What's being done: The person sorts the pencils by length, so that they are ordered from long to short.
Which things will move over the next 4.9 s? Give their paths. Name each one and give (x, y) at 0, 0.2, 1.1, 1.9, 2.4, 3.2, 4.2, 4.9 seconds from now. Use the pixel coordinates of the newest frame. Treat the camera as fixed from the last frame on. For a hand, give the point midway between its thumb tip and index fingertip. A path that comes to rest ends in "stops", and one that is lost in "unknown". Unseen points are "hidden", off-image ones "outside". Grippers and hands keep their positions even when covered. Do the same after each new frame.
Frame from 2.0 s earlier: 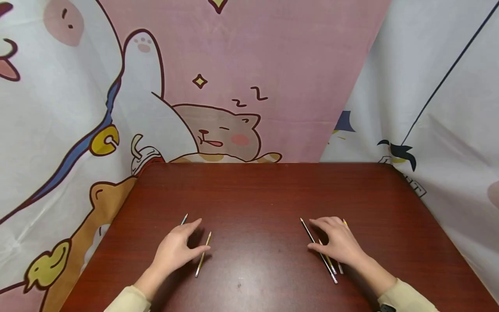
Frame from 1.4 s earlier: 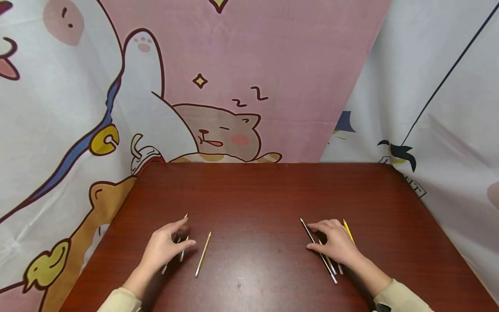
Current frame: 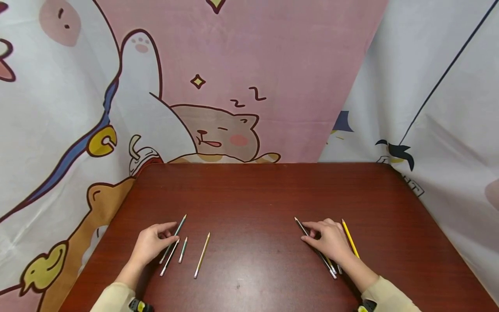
long black pencil: (314, 245) (314, 245) (306, 237) (297, 235) (278, 233) (254, 226) (241, 215) (237, 212)
long teal pencil: (174, 237) (173, 237) (172, 236) (171, 237) (171, 238) (171, 237) (174, 236) (185, 235)
right hand: (308, 233) (308, 232) (304, 229) (295, 222) (281, 219) (258, 213) (247, 203) (244, 201)

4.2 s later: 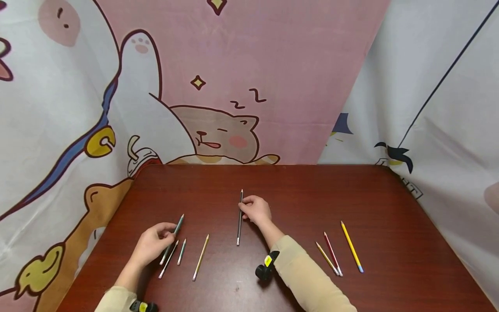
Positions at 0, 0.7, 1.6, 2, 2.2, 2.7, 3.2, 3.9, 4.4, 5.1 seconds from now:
long black pencil: (240, 217) (237, 212) (234, 215) (236, 214) (235, 212) (231, 206) (234, 201) stops
long teal pencil: (173, 238) (184, 238) (192, 238) (197, 236) (199, 236) (203, 237) (214, 229) (231, 220) (238, 214) (242, 211)
left hand: (179, 233) (190, 233) (198, 233) (203, 232) (205, 232) (209, 233) (220, 226) (236, 216) (242, 211) (247, 208)
right hand: (246, 204) (243, 203) (240, 214) (239, 214) (238, 212) (235, 207) (245, 211) (262, 224) (275, 232) (310, 230)

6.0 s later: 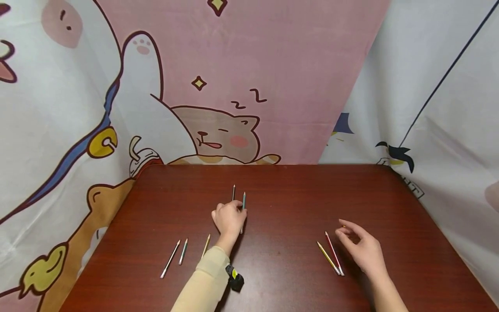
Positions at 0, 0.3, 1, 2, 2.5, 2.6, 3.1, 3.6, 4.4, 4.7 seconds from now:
left hand: (249, 207) (248, 206) (248, 206) (233, 221) (211, 229) (207, 230) (188, 230) (194, 235) (210, 244) (211, 247)
right hand: (344, 227) (350, 228) (354, 229) (359, 232) (358, 236) stops

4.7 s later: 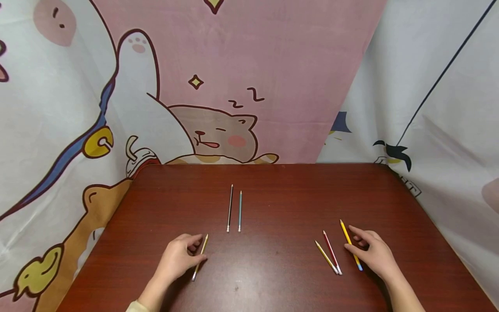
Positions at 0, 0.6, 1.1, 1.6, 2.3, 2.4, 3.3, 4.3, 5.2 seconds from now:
thick yellow pencil with blue end: (351, 244) (352, 243) (354, 242) (354, 242) (353, 236) (353, 235) (321, 226) (279, 223) (262, 217)
thin pale yellow pencil: (200, 257) (201, 255) (201, 253) (201, 252) (201, 252) (201, 252) (208, 248) (216, 244) (229, 237)
left hand: (209, 248) (211, 247) (211, 246) (209, 247) (208, 246) (208, 245) (214, 240) (223, 236) (234, 231)
right hand: (354, 237) (353, 238) (355, 239) (356, 239) (359, 234) (358, 233) (326, 222) (284, 218) (267, 212)

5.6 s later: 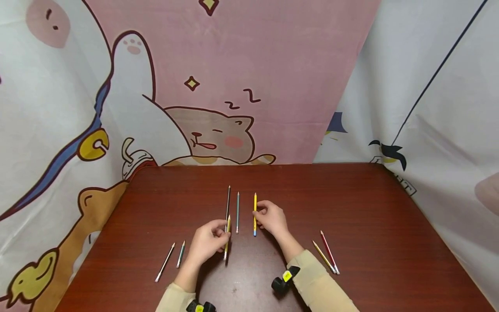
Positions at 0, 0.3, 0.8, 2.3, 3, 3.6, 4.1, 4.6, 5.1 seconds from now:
thin pale yellow pencil: (228, 237) (229, 235) (230, 234) (243, 226) (251, 222) (256, 216) stops
left hand: (234, 230) (235, 229) (236, 228) (250, 218) (258, 215) (261, 210) stops
right hand: (261, 210) (258, 208) (256, 209) (263, 215) (277, 221) (299, 227) (311, 229) (320, 226) (326, 226)

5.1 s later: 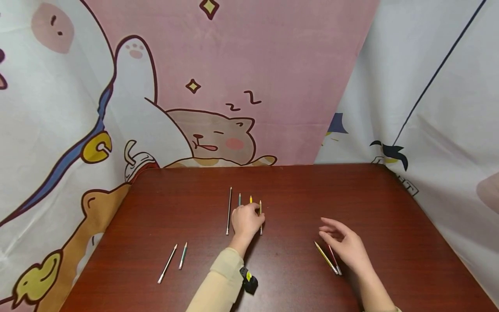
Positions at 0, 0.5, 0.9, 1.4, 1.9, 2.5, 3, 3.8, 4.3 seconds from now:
left hand: (267, 211) (267, 210) (267, 209) (265, 212) (258, 222) (241, 233) (222, 236) (191, 243) (176, 246)
right hand: (327, 227) (335, 232) (334, 237) stops

